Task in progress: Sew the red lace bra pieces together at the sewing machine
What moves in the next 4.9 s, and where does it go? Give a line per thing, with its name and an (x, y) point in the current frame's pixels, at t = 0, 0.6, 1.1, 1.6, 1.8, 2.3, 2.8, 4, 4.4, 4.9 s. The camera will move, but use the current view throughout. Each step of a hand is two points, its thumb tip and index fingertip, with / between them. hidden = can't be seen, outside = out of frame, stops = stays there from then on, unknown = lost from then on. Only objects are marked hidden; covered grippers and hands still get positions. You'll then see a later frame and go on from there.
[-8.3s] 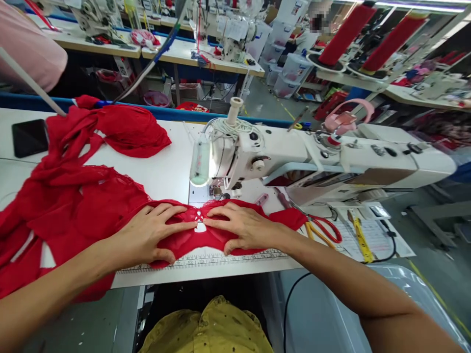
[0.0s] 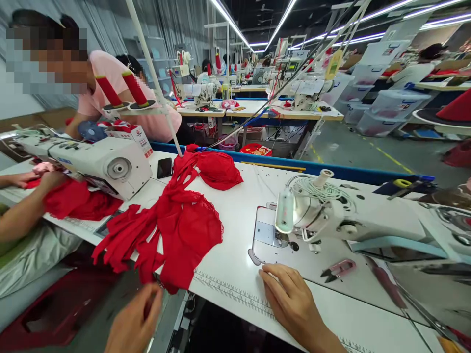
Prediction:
red lace bra with white label: (188, 235) (233, 247) (259, 251) (265, 267) (266, 265) (265, 266) (266, 268) (264, 267) stops
left hand: (159, 291)/(156, 285) (246, 281)/(254, 283) (199, 244)/(214, 231) (248, 275)/(263, 270) (266, 285)/(272, 267) (272, 283)/(272, 261) (274, 289)/(277, 266) (274, 289)/(270, 263) (271, 276)/(267, 263) (258, 270)/(268, 257)
right hand: (271, 277)/(259, 274) (255, 301)/(254, 261) (416, 323)/(378, 309) (299, 285)/(277, 278) (281, 272)/(273, 257) (273, 249)/(273, 249) (271, 247)/(271, 250) (273, 250)/(272, 250) (273, 261)/(272, 258) (270, 273)/(274, 259)

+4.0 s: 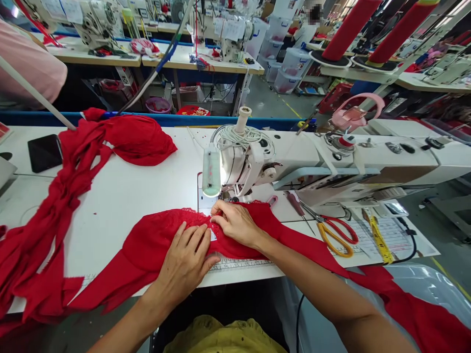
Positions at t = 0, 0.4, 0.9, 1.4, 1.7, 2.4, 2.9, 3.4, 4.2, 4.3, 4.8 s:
left hand: (218, 253)/(212, 230) (213, 243)/(210, 231) (202, 241)/(210, 225) (200, 241)/(213, 227) (204, 256)/(210, 244) (205, 244)/(212, 243) (209, 255)/(214, 240) (207, 243)/(204, 213) (212, 247)/(208, 209) (212, 246)/(208, 209) (211, 247)/(210, 212)
right hand: (214, 216)/(213, 216) (213, 228)/(213, 225) (213, 239)/(215, 224) (215, 218)/(211, 213) (209, 217)/(213, 219) (210, 215)/(213, 221) (211, 215)/(213, 219) (220, 246)/(215, 215) (230, 250)/(227, 214) (230, 250)/(227, 214) unknown

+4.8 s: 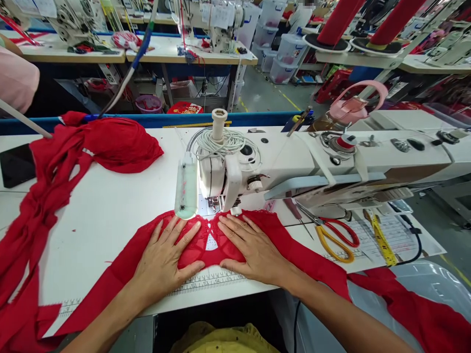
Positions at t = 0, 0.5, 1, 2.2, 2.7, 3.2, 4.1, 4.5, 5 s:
red lace bra with white label: (211, 238) (211, 240) (209, 241) (183, 325) (188, 309) (162, 244) (150, 253) stops
pink thread snips: (269, 205) (269, 205) (269, 205) (269, 205) (269, 205) (269, 205) (212, 263) (198, 264) (200, 266)
left hand: (201, 260)/(199, 223) (201, 261)/(196, 221) (202, 255)/(198, 221) (184, 271)/(168, 251) (180, 277)/(191, 273) (156, 239)/(149, 222) (186, 264)/(188, 254) (185, 267)/(185, 260) (188, 267)/(188, 261)

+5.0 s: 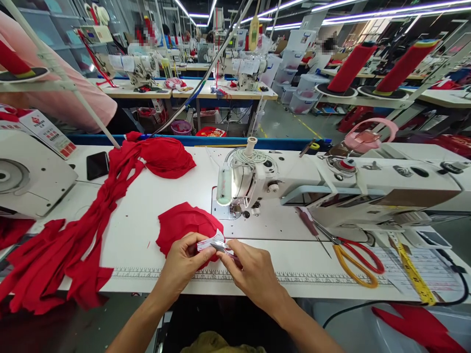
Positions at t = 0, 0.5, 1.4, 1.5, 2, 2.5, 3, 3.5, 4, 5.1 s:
left hand: (217, 247)/(215, 246) (219, 247)/(216, 248) (218, 247)/(218, 253) (218, 246)/(220, 251) (217, 246)/(220, 248) (216, 245)/(219, 249) (217, 245)/(213, 247) (217, 246)/(212, 248) (215, 243)/(214, 250) (211, 244)/(212, 235)

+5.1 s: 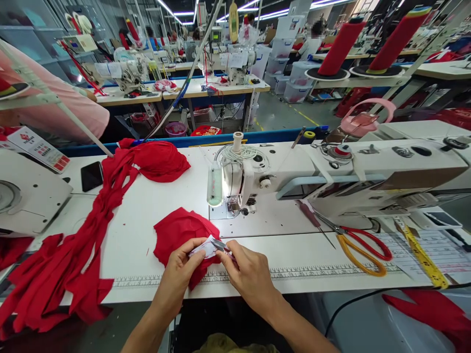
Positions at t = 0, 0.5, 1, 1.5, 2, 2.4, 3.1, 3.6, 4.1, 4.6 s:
pink thread snips: (224, 247) (222, 251) (223, 251) (246, 226) (262, 227) stops
awl with mauve handle: (311, 216) (311, 216) (311, 216) (311, 216) (312, 213) (326, 280) (221, 259) (224, 261) (219, 262) (231, 254)
left hand: (208, 247)/(210, 237) (209, 247)/(211, 238) (210, 246)/(214, 241) (209, 246)/(206, 239) (209, 243)/(207, 238) (209, 245)/(209, 243) (208, 248)/(207, 247) (210, 248)/(209, 247) (203, 245)/(208, 248) (205, 249)/(211, 248)
right hand: (222, 250)/(227, 259) (220, 252)/(226, 261) (220, 252)/(225, 261) (241, 231)/(250, 233) (316, 219)/(314, 211) (305, 275)/(304, 267) (227, 268)/(216, 253) (228, 269)/(216, 254) (223, 269)/(212, 256) (221, 254)/(216, 249)

